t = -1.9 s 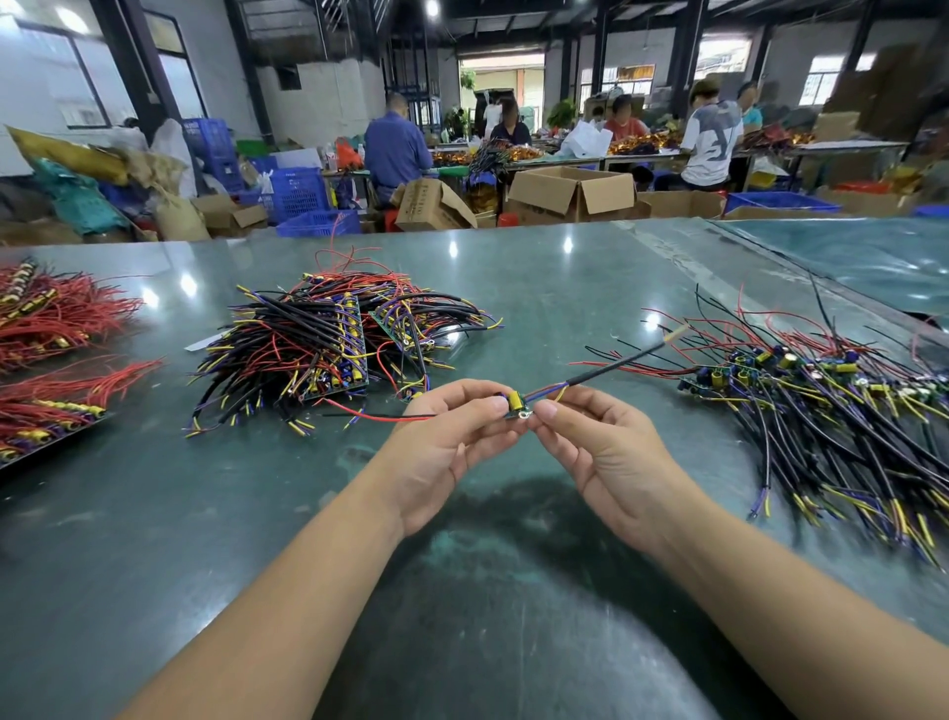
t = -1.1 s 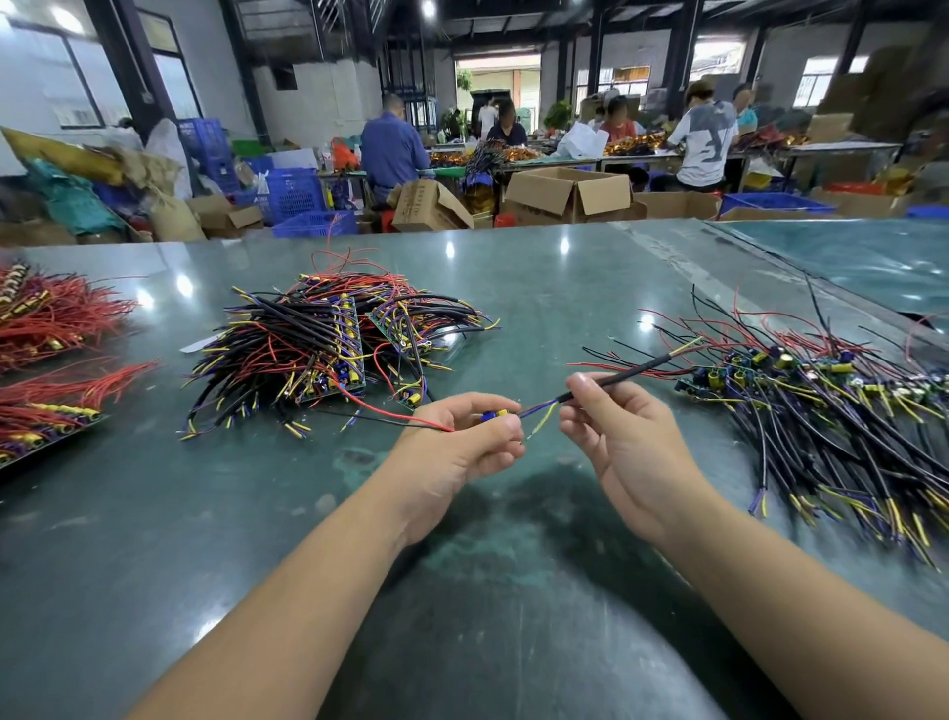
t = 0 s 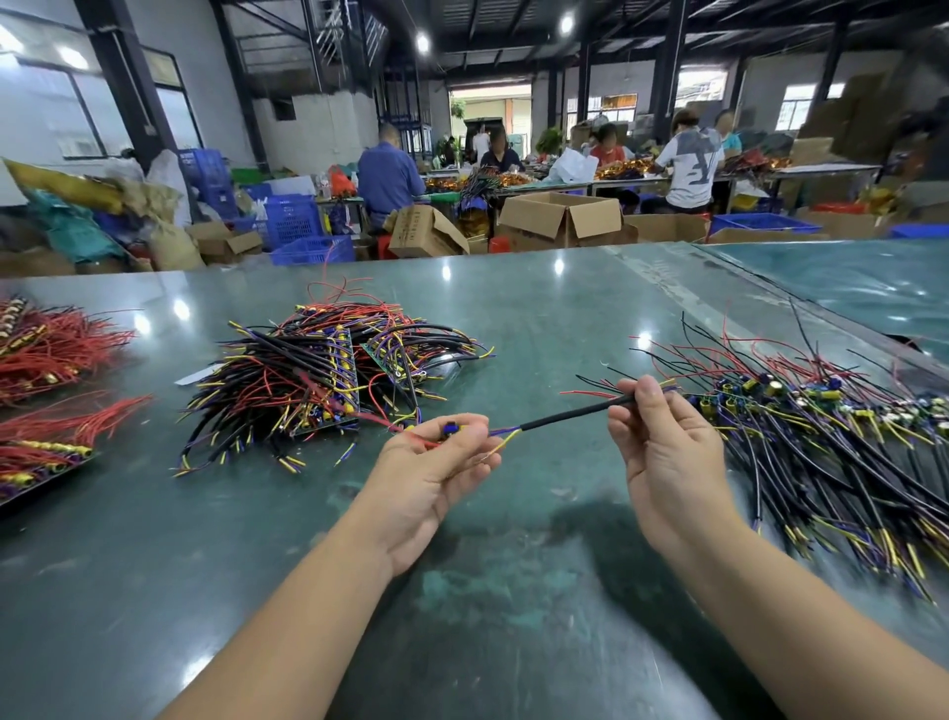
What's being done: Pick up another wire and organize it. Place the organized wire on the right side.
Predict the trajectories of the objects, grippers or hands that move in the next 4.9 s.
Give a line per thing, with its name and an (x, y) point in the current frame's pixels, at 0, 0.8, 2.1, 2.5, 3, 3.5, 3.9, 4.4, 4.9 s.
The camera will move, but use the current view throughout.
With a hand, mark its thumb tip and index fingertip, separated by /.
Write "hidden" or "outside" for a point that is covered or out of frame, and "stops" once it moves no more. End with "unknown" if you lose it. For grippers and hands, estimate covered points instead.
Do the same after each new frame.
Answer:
wire assembly with small circuit board: hidden hidden hidden hidden hidden (422, 423) (548, 450) (525, 474) (509, 429)
left hand: (482, 427)/(490, 424) (446, 402)/(504, 422) (445, 393)/(470, 409) (410, 435)/(409, 410) (432, 445)/(412, 408) (427, 431)/(432, 408) (545, 490)/(541, 456) (519, 464)/(518, 469) (433, 398)/(436, 406)
right hand: (641, 378)/(629, 386) (566, 437)/(540, 373) (815, 407)/(817, 357) (563, 463)/(537, 451) (561, 465)/(537, 465) (550, 464)/(528, 467) (552, 421)/(537, 436) (526, 448)/(515, 462) (554, 416)/(537, 418)

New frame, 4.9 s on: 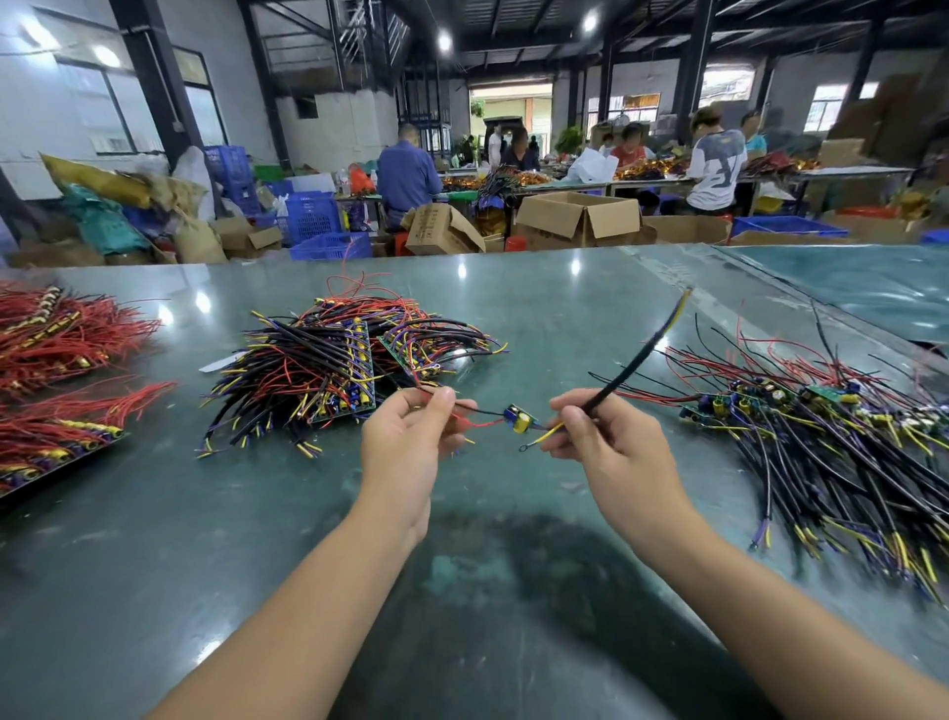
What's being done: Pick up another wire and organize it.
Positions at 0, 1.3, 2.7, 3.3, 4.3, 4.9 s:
wire assembly with small circuit board: (520, 420) (547, 472) (538, 495) (523, 451) (524, 447) (513, 439)
left hand: (447, 388)/(450, 395) (460, 387)/(454, 402) (522, 449)/(524, 450) (473, 394)/(495, 420) (514, 429)/(504, 424) (509, 423)/(499, 419)
right hand: (565, 409)/(548, 409) (536, 462)/(599, 464) (527, 484)/(592, 480) (523, 467)/(592, 470) (543, 451)/(541, 439) (548, 455)/(566, 438)

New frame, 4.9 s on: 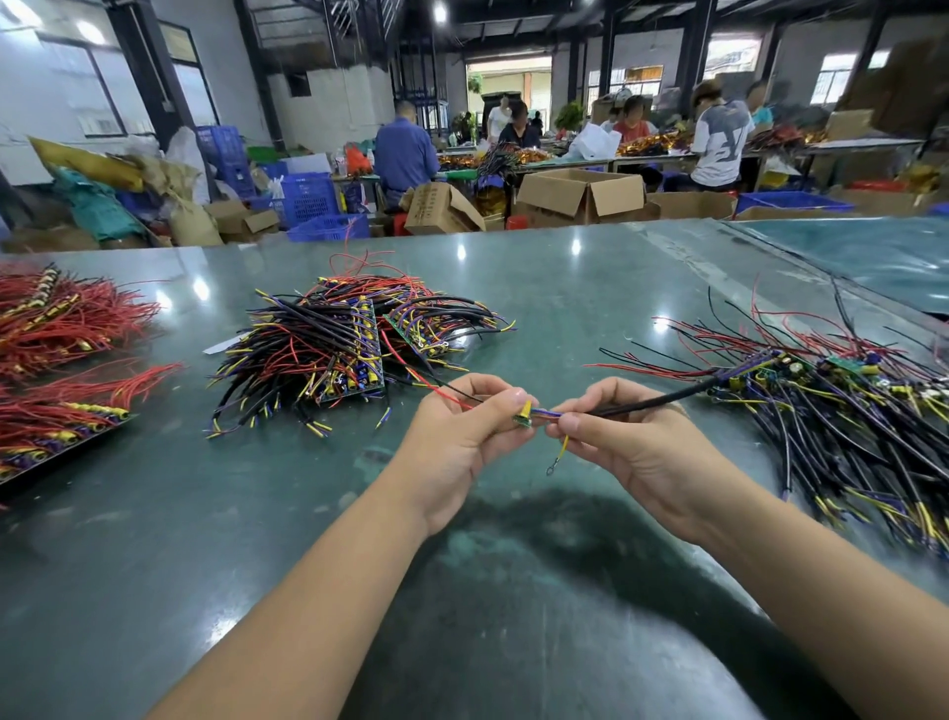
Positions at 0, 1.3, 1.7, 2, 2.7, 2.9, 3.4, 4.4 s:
wire assembly with small circuit board: (529, 413) (519, 405) (517, 406) (508, 400) (529, 405) (526, 404) (522, 403) (516, 390)
left hand: (525, 396)/(514, 392) (538, 417)/(536, 398) (533, 416)/(533, 396) (517, 412)/(520, 391) (521, 410)/(533, 400) (518, 408)/(530, 400) (523, 417)/(532, 393) (512, 403)/(525, 383)
right hand: (566, 427)/(583, 410) (578, 396)/(574, 393) (579, 411)/(573, 401) (609, 370)/(593, 376) (688, 352)/(647, 349) (683, 366)/(644, 355) (637, 350)/(624, 367) (649, 352)/(589, 358)

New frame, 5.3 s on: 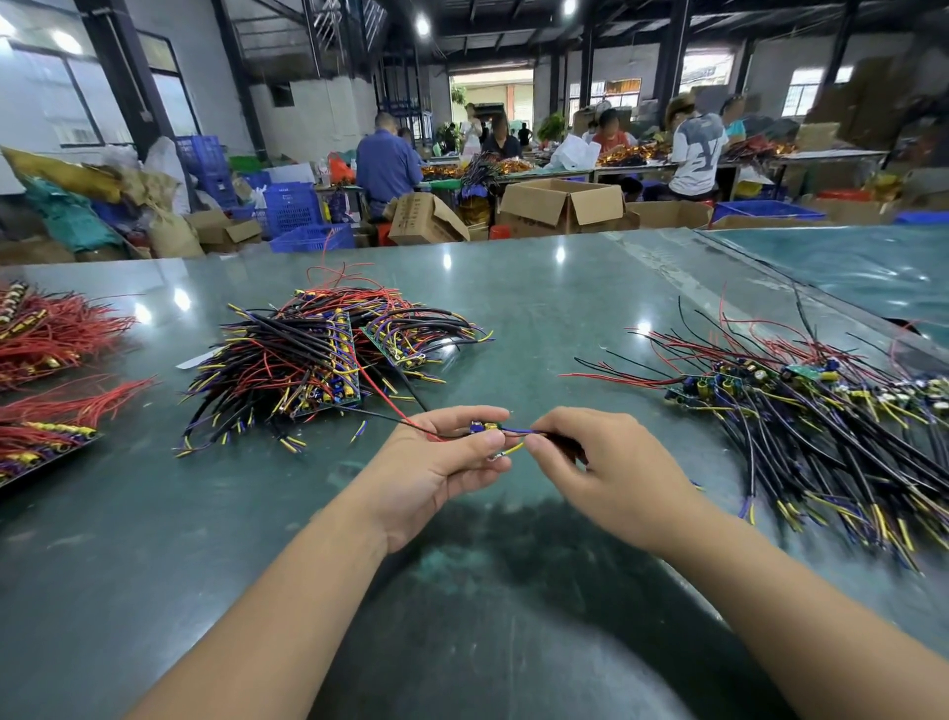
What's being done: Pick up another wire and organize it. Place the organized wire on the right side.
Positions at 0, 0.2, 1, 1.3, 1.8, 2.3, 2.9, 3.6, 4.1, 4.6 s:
wire assembly with small circuit board: (494, 432) (496, 434) (539, 406) (527, 408) (548, 402) (534, 404) (468, 464) (708, 251) hidden hidden
left hand: (503, 441)/(516, 422) (505, 437)/(517, 426) (464, 416)/(470, 395) (438, 380)/(436, 373) (482, 435)/(478, 393) (450, 386)/(465, 391) (366, 377)/(411, 402) (366, 347)/(421, 363) (343, 350)/(416, 369) (386, 422)/(374, 400)
right hand: (526, 433)/(527, 441) (529, 434)/(532, 451) (571, 416)/(580, 445) (556, 422)/(571, 452) (583, 410)/(586, 437) (571, 410)/(575, 442) (499, 499)/(520, 531) (734, 275)/(707, 329) (857, 401)/(857, 386) (571, 447)/(548, 444)

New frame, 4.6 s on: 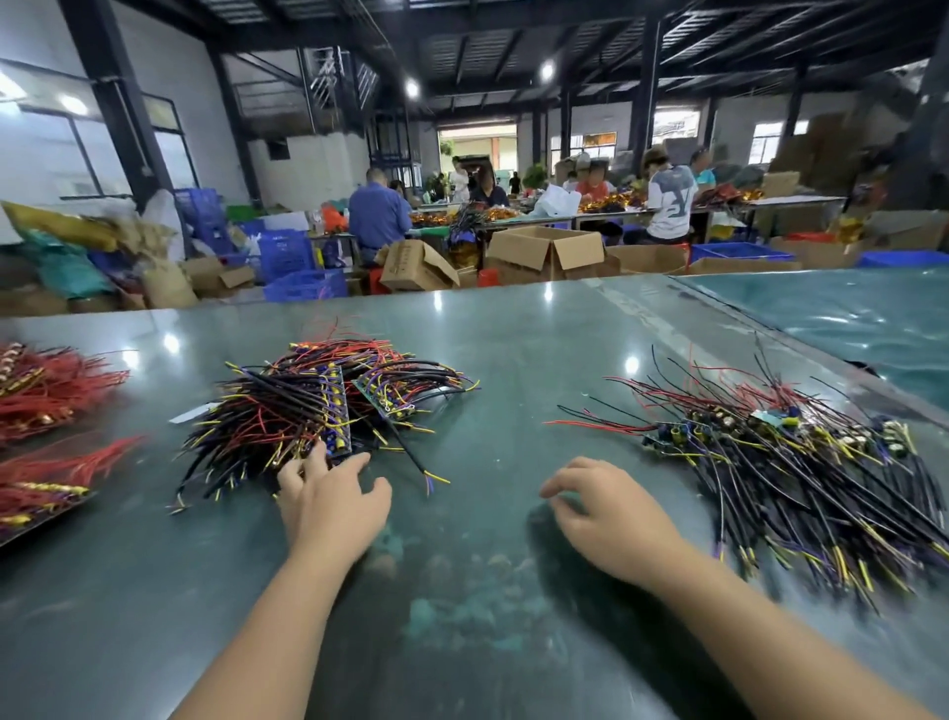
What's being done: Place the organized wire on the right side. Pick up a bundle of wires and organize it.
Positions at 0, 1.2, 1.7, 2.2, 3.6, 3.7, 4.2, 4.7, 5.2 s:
wire bundle on joined circuit boards: (396, 390) (396, 390) (408, 402) (442, 444) (516, 427) (513, 432) (497, 457) stops
left hand: (379, 473)/(367, 451) (461, 490)/(448, 477) (390, 489)/(391, 469) (506, 513)/(479, 549) (481, 456)/(475, 428) (472, 446)/(491, 425) (496, 466)/(499, 450) (488, 460)/(498, 454) (478, 447)/(496, 449)
right hand: (557, 494)/(535, 492) (543, 493)/(521, 497) (546, 490)/(523, 499) (552, 483)/(527, 488) (532, 453)/(586, 425) (532, 456)/(597, 410) (512, 480)/(503, 465) (523, 478)/(502, 465) (529, 469)/(503, 459)

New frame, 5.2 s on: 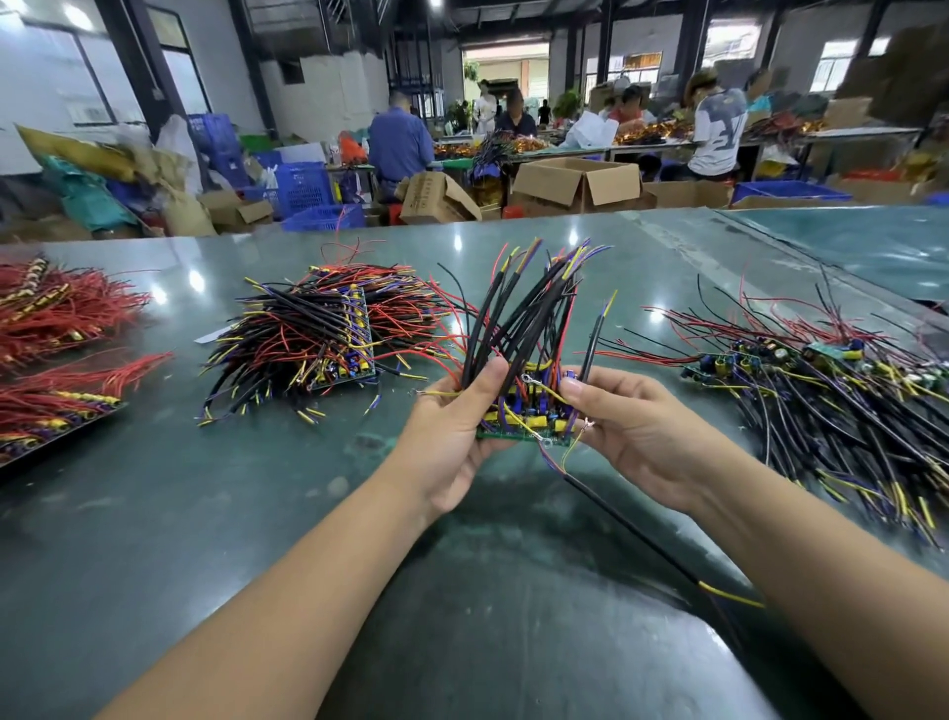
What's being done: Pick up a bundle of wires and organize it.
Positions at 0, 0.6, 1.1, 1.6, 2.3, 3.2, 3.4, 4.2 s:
wire bundle on joined circuit boards: (526, 379) (523, 372) (593, 380) (590, 382) (542, 374) (542, 391) (544, 387) (541, 401)
circuit board section with black wires: hidden hidden (420, 341) (344, 353) (316, 390) stops
left hand: (509, 364)/(527, 370) (495, 353)/(526, 371) (413, 331)/(427, 341) (381, 376)/(274, 405) (522, 382)/(536, 384) (533, 398)/(539, 394) (529, 397)/(548, 393) (524, 410)/(549, 397)
right hand: (562, 390)/(533, 382) (562, 381)/(538, 372) (597, 367)/(586, 362) (595, 366)/(578, 368) (559, 389)/(537, 374) (552, 392)/(540, 382) (563, 389)/(540, 382) (563, 399)/(531, 395)

